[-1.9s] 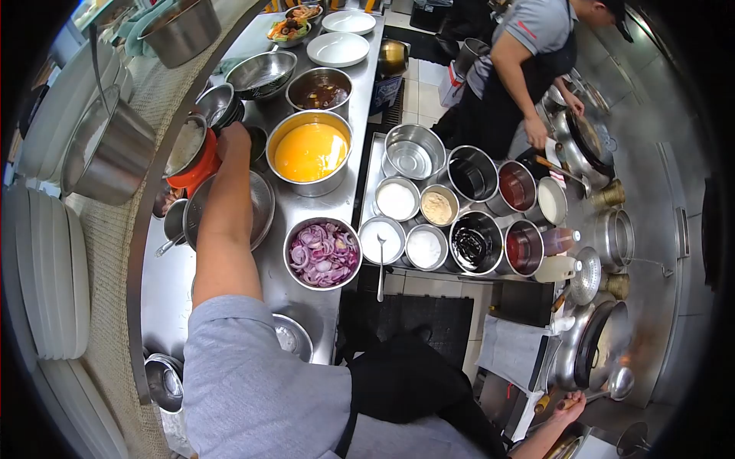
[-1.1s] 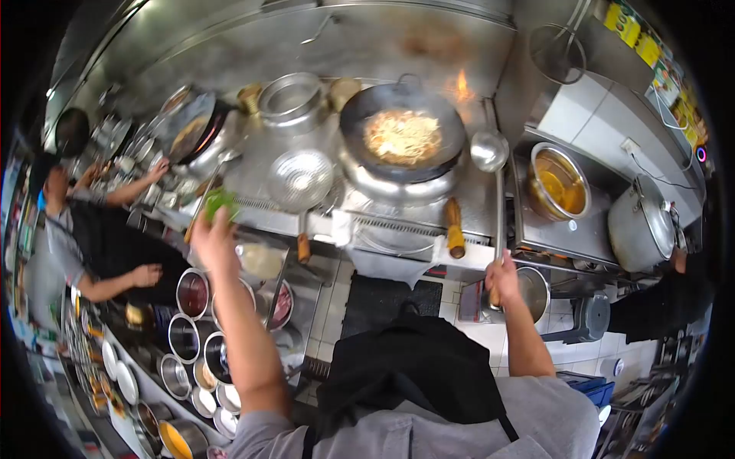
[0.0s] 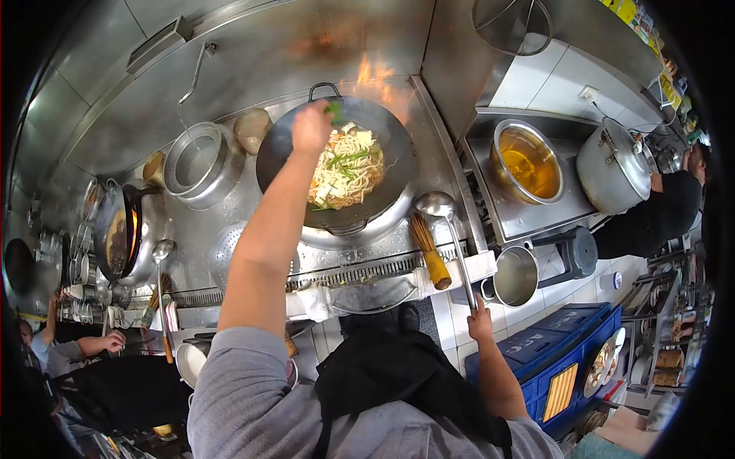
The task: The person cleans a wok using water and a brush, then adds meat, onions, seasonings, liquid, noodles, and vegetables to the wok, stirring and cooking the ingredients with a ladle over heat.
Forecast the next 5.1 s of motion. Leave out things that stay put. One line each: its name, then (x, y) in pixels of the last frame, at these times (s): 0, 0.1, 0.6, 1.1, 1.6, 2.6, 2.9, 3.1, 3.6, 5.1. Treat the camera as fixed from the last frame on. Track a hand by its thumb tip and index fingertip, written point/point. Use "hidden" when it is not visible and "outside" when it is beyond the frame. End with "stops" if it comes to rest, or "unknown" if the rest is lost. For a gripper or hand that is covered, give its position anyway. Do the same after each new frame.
black wok: (336, 164) (336, 164) (336, 164) (336, 164) (336, 164) (336, 164) (336, 164) (335, 162) (323, 153) (318, 152)
bunch of cut green scallions: (333, 111) (320, 88) (281, 112) outside outside hidden hidden hidden hidden hidden
left hand: (333, 115)/(327, 105) (318, 93)/(310, 86) (290, 114)/(286, 112) outside outside outside (346, 352)/(347, 342) (388, 248)/(384, 238) (365, 215)/(366, 212) (367, 209)/(364, 206)
right hand: (471, 318)/(476, 300) (474, 319)/(479, 299) (491, 302)/(484, 289) (440, 353)/(428, 352) (402, 379)/(391, 379) (431, 325)/(431, 303) (433, 311)/(431, 291) (433, 307)/(434, 292) (429, 286)/(431, 276) (430, 288)/(436, 280)

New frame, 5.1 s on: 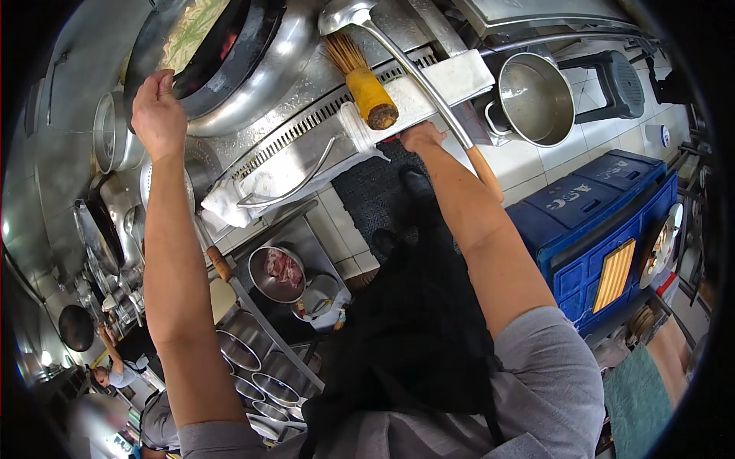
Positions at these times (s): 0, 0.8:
left hand: (165, 75)/(168, 74) (177, 115)/(161, 105)

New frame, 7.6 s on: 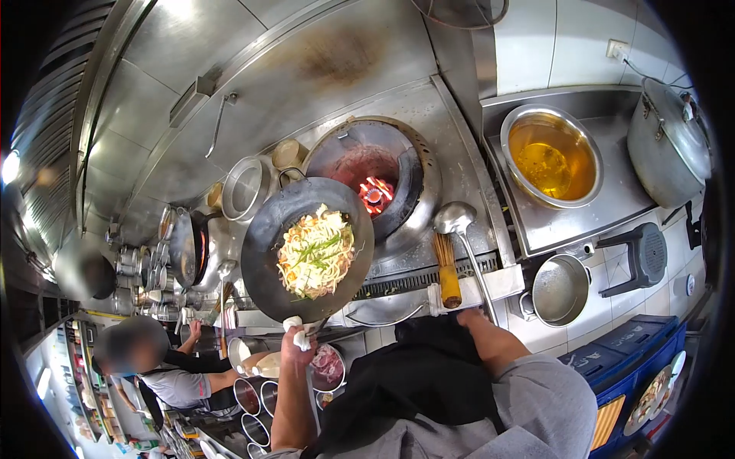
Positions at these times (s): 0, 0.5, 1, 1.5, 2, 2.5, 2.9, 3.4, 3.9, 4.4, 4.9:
black wok: (308, 250) (331, 204) (343, 187) (339, 184) (340, 190) stops
long steel ladle with wooden grip: (475, 269) (478, 271) (428, 274) (367, 260) (390, 218) (387, 201) (373, 188) (363, 218) (370, 257) (388, 253) (418, 221)
small folded white cloth: (296, 333) (309, 283) (323, 265) (319, 267) (321, 267) (315, 274) (300, 308) (322, 315) hidden hidden hidden
left hand: (299, 325)/(300, 325) (322, 274)/(320, 273) (341, 246)/(343, 245) (334, 248)/(341, 250) (338, 249)/(341, 248) (321, 253)/(336, 257) (311, 299)/(314, 290) (335, 322)/(323, 309) (317, 288)/(308, 273) (349, 258)/(351, 251) (347, 259)/(349, 253)

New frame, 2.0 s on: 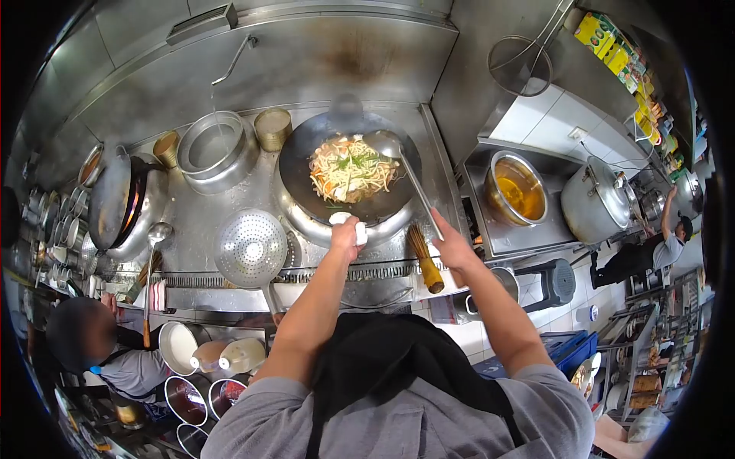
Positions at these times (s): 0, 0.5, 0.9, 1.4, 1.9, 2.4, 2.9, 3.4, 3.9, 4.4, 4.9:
long steel ladle with wooden grip: (420, 195) (406, 185) (392, 172) (385, 193) (398, 225) (419, 222) (445, 202) (408, 196) (386, 155) (395, 155) (382, 162)
small folded white cloth: (350, 226) (345, 231) (313, 270) (309, 291) hidden hidden hidden (290, 287) stops
left hand: (357, 216)/(356, 217) (340, 216)/(351, 224) (319, 264)/(315, 258) (316, 303)/(301, 288) (348, 245)/(343, 227) (376, 223)/(376, 218) (373, 225)/(374, 220) (364, 252)/(362, 226) (352, 252)/(349, 227) (371, 236)/(370, 214) (375, 246)/(374, 220)
right hand: (435, 242)/(435, 209) (410, 224)/(415, 195) (399, 206)/(404, 177) (442, 231)/(417, 209) (439, 272)/(428, 239) (461, 271)/(446, 242) (493, 245)/(470, 221) (429, 239)/(427, 207) (434, 183)/(403, 160) (424, 195)/(413, 166) (433, 187)/(404, 168)

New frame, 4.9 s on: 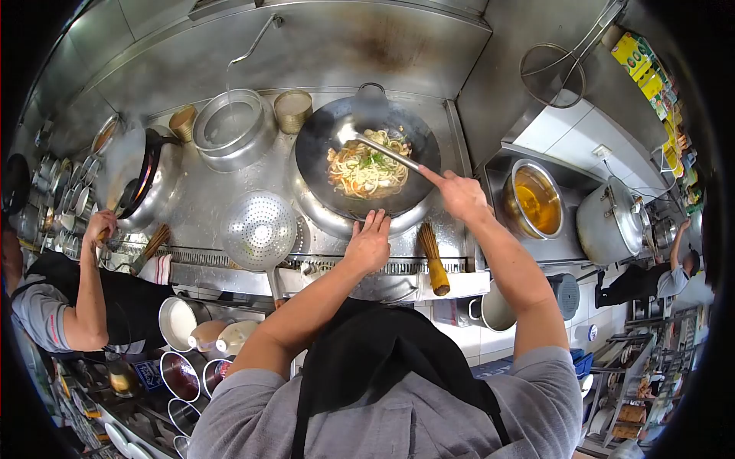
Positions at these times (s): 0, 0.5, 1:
long steel ladle with wooden grip: (401, 158) (411, 153) (434, 187)
right hand: (452, 193)/(423, 170) (456, 184)/(431, 163) (432, 238)/(444, 211)

